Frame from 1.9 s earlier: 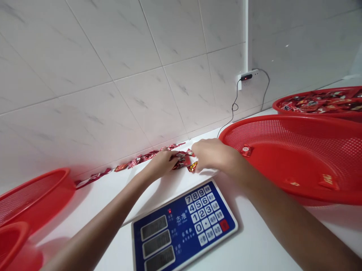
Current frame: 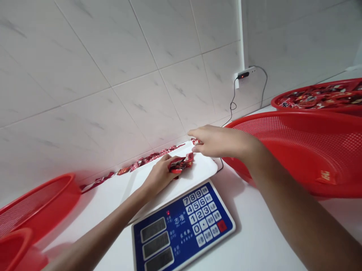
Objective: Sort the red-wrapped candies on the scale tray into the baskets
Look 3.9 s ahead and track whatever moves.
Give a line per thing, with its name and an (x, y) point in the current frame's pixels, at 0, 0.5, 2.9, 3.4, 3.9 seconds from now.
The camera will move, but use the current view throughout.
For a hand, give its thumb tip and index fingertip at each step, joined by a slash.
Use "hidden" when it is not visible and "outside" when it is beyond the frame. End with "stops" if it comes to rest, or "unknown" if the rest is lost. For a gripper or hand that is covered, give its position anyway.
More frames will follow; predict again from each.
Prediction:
bunch of red-wrapped candies: (181, 163) (183, 150) hidden hidden hidden
left hand: (180, 167)/(186, 160) (188, 155)/(191, 157) unknown
right hand: (197, 149)/(195, 148) (199, 151)/(197, 152) (270, 183)/(237, 158) (260, 186)/(246, 184) (206, 138)/(202, 138)

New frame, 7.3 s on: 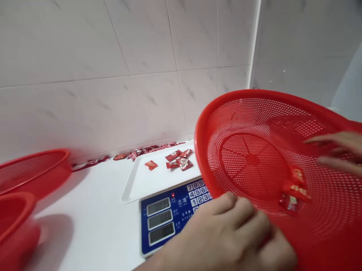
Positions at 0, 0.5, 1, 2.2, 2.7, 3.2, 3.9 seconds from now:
red plastic mesh basket: (274, 169) (279, 177) (283, 179) (279, 178) (310, 171) (291, 106) (295, 101)
red basket full of candies: (286, 127) (286, 127) (286, 127) (286, 127) (322, 136) (348, 142) (361, 147)
handful of orange-red candies: (295, 190) hidden hidden (174, 169) stops
left hand: (275, 237)/(270, 233) (277, 234)/(275, 243) (287, 237)/(303, 255) (279, 228)/(293, 243) (265, 201)/(274, 209) (252, 134)/(256, 135) (247, 130)/(249, 130)

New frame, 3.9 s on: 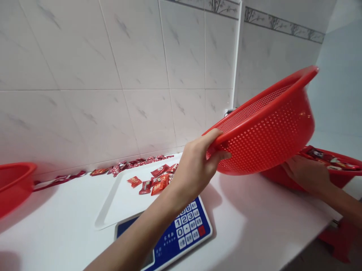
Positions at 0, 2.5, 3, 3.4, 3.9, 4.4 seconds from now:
red plastic mesh basket: (263, 126) (253, 155) stops
red basket full of candies: (314, 166) (249, 181) (241, 178) stops
small orange-red candy packet: (134, 181) (148, 166) (128, 189) (128, 189) hidden hidden
dark red candy packet: hidden hidden hidden hidden (161, 166) (145, 186)
left hand: (224, 152)/(224, 154) (152, 171)/(155, 168) (137, 163)/(142, 160) (135, 164)/(137, 164) (163, 177)/(165, 170) (146, 178)/(149, 178)
right hand: (281, 157)/(283, 155) (245, 212)/(239, 188) (235, 183)/(235, 181) (238, 186)/(240, 188) (164, 168)/(169, 169) (170, 156)/(171, 150)

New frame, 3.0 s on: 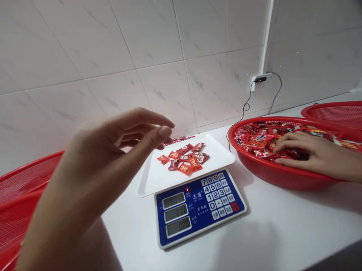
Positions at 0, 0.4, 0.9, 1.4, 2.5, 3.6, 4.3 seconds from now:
dark red candy packet: hidden hidden (192, 136) (177, 158) (177, 158) (177, 158) hidden
left hand: (170, 127)/(173, 126) (167, 129)/(169, 130) (196, 148)/(195, 142) (174, 153)/(176, 153) (174, 138)/(175, 139) (170, 139)/(169, 140) (180, 153)/(184, 153)
right hand: (278, 157)/(276, 155) (287, 160)/(283, 163) (197, 138)/(202, 140) (197, 129)/(196, 124) (199, 127)/(198, 123) (286, 149)/(282, 154) (208, 137)/(203, 139)

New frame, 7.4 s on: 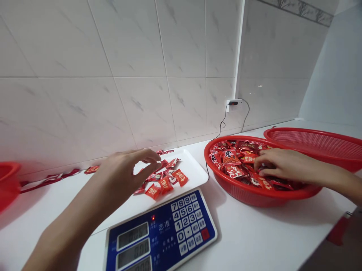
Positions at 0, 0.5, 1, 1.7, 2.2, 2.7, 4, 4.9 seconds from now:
pile of red-wrapped candies: (163, 179) (163, 179) (163, 179) (163, 179) (163, 179) (160, 180) (168, 176) (146, 182)
left hand: (157, 162)/(158, 166) (152, 164)/(154, 165) (140, 161)/(144, 163) (138, 158)/(141, 159) (140, 159)/(143, 160) (146, 164)/(141, 169) (182, 184)/(177, 166) (146, 176)/(147, 168)

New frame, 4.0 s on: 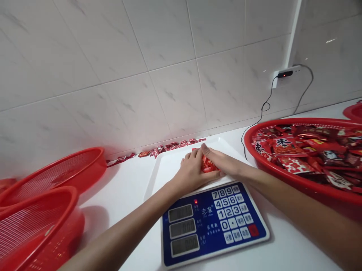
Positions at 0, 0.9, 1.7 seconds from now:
pile of red-wrapped candies: (207, 163) (185, 167) (195, 166)
left hand: (222, 172)/(213, 153) (186, 161)/(185, 154) (208, 179)/(204, 151)
right hand: (199, 144)/(188, 157) (207, 164)/(204, 153) (200, 173)/(187, 164)

